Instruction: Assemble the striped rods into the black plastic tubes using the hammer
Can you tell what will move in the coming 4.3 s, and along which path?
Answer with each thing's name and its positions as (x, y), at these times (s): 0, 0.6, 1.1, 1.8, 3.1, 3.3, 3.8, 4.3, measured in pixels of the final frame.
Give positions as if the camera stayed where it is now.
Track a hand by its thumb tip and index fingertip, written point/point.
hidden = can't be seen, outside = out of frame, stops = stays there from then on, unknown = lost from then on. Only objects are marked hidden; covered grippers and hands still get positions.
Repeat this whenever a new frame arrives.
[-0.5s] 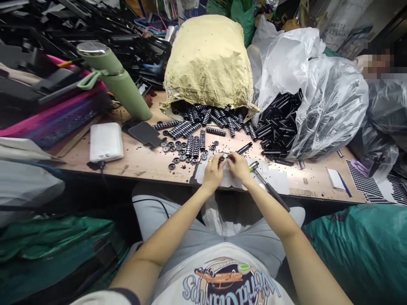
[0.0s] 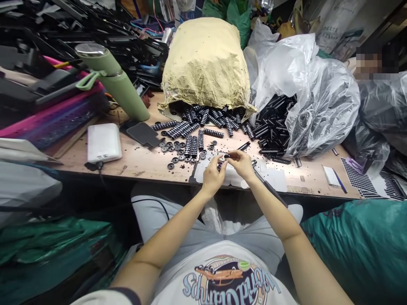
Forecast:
small hammer with yellow-green head: (264, 181) (264, 181) (264, 181) (264, 181) (264, 181) (264, 181) (264, 181) (270, 172)
striped rod: (221, 162) (220, 163) (211, 160) (222, 162) (232, 165) (234, 168) (237, 170) (243, 173)
black plastic tube: (244, 147) (244, 147) (244, 147) (244, 147) (240, 165) (239, 167) (240, 169) (245, 171)
left hand: (226, 162)/(224, 156) (225, 161)/(226, 156) (216, 158)/(216, 154) (226, 162)/(227, 155) (235, 152)/(239, 151) (239, 153)/(241, 155) (244, 162)/(244, 156) (241, 173)/(247, 169)
right hand: (226, 159)/(227, 155) (227, 160)/(224, 157) (217, 145)/(213, 144) (228, 156)/(228, 155) (233, 183)/(243, 145) (232, 188)/(240, 150) (234, 179)/(241, 155) (270, 177)/(271, 180)

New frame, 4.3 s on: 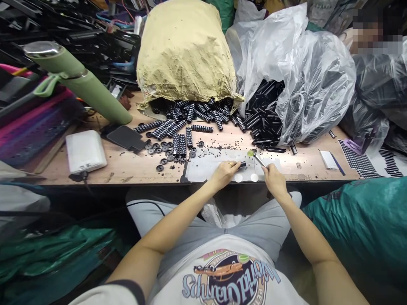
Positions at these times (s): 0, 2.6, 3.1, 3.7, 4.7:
striped rod: (149, 126) (149, 126) (172, 136) (206, 151) (226, 168)
black plastic tube: hidden hidden hidden (250, 123) (236, 168)
left hand: (234, 168)/(240, 163) (188, 159)/(192, 154) (162, 120)/(154, 113) (218, 151)/(215, 149) (228, 153)/(233, 152)
right hand: (264, 168)/(266, 171) outside/(142, 294) (216, 188)/(213, 187) (244, 124)/(242, 125) (229, 185)/(237, 151)

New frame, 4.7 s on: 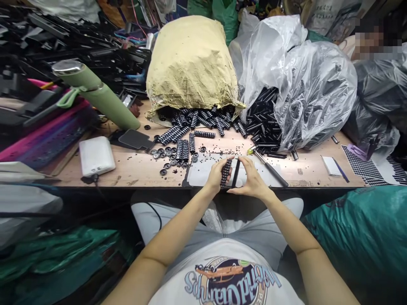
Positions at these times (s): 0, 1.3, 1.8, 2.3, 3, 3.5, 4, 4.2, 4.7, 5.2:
small hammer with yellow-green head: (265, 164) (266, 161) (252, 171) (260, 173) (248, 167) (254, 170) stops
striped rod: (226, 173) (233, 173) (232, 164) (232, 171) (235, 172) hidden hidden hidden hidden hidden
black plastic tube: (236, 173) (236, 170) (234, 161) (235, 168) (238, 170) hidden hidden hidden hidden hidden
striped rod: (204, 134) (204, 134) (204, 134) (204, 134) (204, 134) (208, 136) (227, 149) (228, 153) (225, 167) (227, 172)
black plastic tube: hidden hidden hidden hidden hidden hidden (245, 148) (237, 153) (241, 165) (232, 170)
left hand: (228, 158)/(234, 157) (230, 173)/(237, 168) (230, 168)/(230, 158) (228, 173)/(236, 167) (240, 178)/(246, 172) (210, 126)/(206, 127) (235, 147)/(233, 145) (239, 154)/(234, 157) (229, 153)/(234, 151) (233, 155)/(234, 160)
right hand: (229, 190)/(237, 157) (267, 168)/(271, 166) (253, 178)/(256, 187) (260, 183)/(261, 189) (254, 177)/(256, 182) (263, 152)/(262, 150) (247, 140)/(247, 143) (247, 142)/(242, 149) (230, 182)/(243, 147) (224, 190)/(233, 153)

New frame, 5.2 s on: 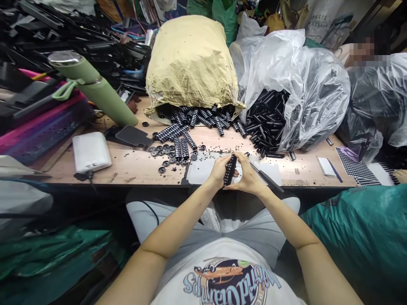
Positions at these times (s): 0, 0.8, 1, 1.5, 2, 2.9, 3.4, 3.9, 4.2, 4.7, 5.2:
small hammer with yellow-green head: (261, 173) (254, 168) (259, 163) (234, 171) (253, 165) (256, 171) stops
black plastic tube: (232, 169) (233, 166) (233, 165) (224, 169) hidden hidden hidden hidden hidden hidden hidden
striped rod: (177, 149) (177, 149) (177, 149) (177, 149) (177, 149) (230, 148) (228, 160) (219, 166) (221, 164) (223, 166) (227, 171)
black plastic tube: hidden hidden hidden hidden hidden (241, 143) (242, 157) (239, 176) (239, 179) (235, 172) (231, 170)
left hand: (234, 153)/(234, 159) (229, 170)/(235, 164) (227, 170)/(236, 165) (241, 180)/(241, 164) (227, 154)/(222, 149) (238, 151)/(233, 152) (232, 151)/(236, 148) (217, 172)/(217, 163) (226, 165)/(224, 163) (226, 153)/(230, 151) (232, 154)/(234, 160)
right hand: (225, 188)/(234, 151) (250, 170)/(255, 164) (262, 170)/(261, 173) (236, 176)/(236, 179) (257, 169)/(259, 174) (246, 138)/(245, 140) (231, 170)/(243, 142) (231, 189)/(238, 161) (232, 194)/(237, 164) (227, 190)/(237, 153) (225, 186)/(230, 152)

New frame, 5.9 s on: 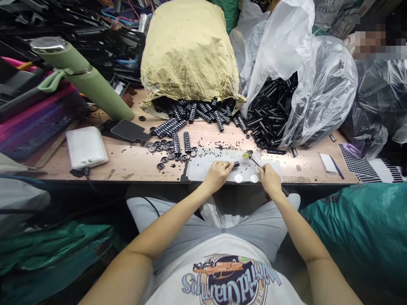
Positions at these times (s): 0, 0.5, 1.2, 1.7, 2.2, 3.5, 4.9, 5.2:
small hammer with yellow-green head: (256, 164) (251, 160) (252, 160) (257, 171) (257, 171) (257, 171) (264, 166) (262, 157)
striped rod: (230, 167) (222, 171) (237, 182) hidden hidden hidden hidden hidden
black plastic tube: (233, 164) (222, 168) (238, 180) hidden hidden hidden hidden hidden
striped rod: (187, 142) (187, 142) (187, 142) (206, 139) (220, 149) (227, 167) (234, 166) (227, 168)
black plastic tube: hidden hidden hidden (272, 152) (269, 153) (232, 165) (236, 164) (227, 166)
left hand: (227, 168)/(234, 164) (241, 176)/(239, 162) (237, 167)/(237, 157) (207, 143)/(206, 134) (226, 151)/(224, 146) (233, 149)/(235, 154) (229, 168)/(237, 164) (242, 176)/(242, 162)
right hand: (260, 169)/(261, 170) (251, 170)/(247, 176) (253, 165)/(256, 170) (277, 151)/(274, 148) (274, 157)/(272, 155) (226, 182)/(233, 147) (265, 173)/(262, 177) (261, 170)/(257, 176)

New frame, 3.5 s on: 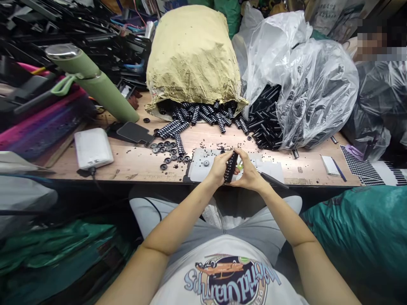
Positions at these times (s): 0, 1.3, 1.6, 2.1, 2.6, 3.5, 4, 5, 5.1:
small hammer with yellow-green head: (261, 175) (265, 167) (263, 158) (250, 161) (263, 166) stops
striped rod: (229, 168) (235, 167) (228, 169) (243, 175) hidden hidden hidden hidden hidden
black plastic tube: (233, 166) (238, 165) (228, 167) (245, 173) hidden hidden hidden hidden hidden
striped rod: (180, 145) (180, 145) (180, 145) (180, 145) (196, 147) (228, 152) (230, 155) (230, 165) (231, 169)
black plastic tube: hidden hidden hidden hidden (265, 138) (239, 152) (242, 161) (239, 172) (236, 170)
left hand: (235, 150)/(236, 155) (231, 169)/(238, 165) (244, 177)/(243, 163) (243, 172)/(245, 168) unknown
right hand: (227, 183)/(234, 148) (266, 174)/(263, 179) (263, 171)/(258, 177) (255, 166)/(256, 172) (262, 140)/(264, 138) (236, 155)/(240, 141) (237, 175)/(243, 145) (232, 190)/(241, 152) (230, 188)/(237, 151)

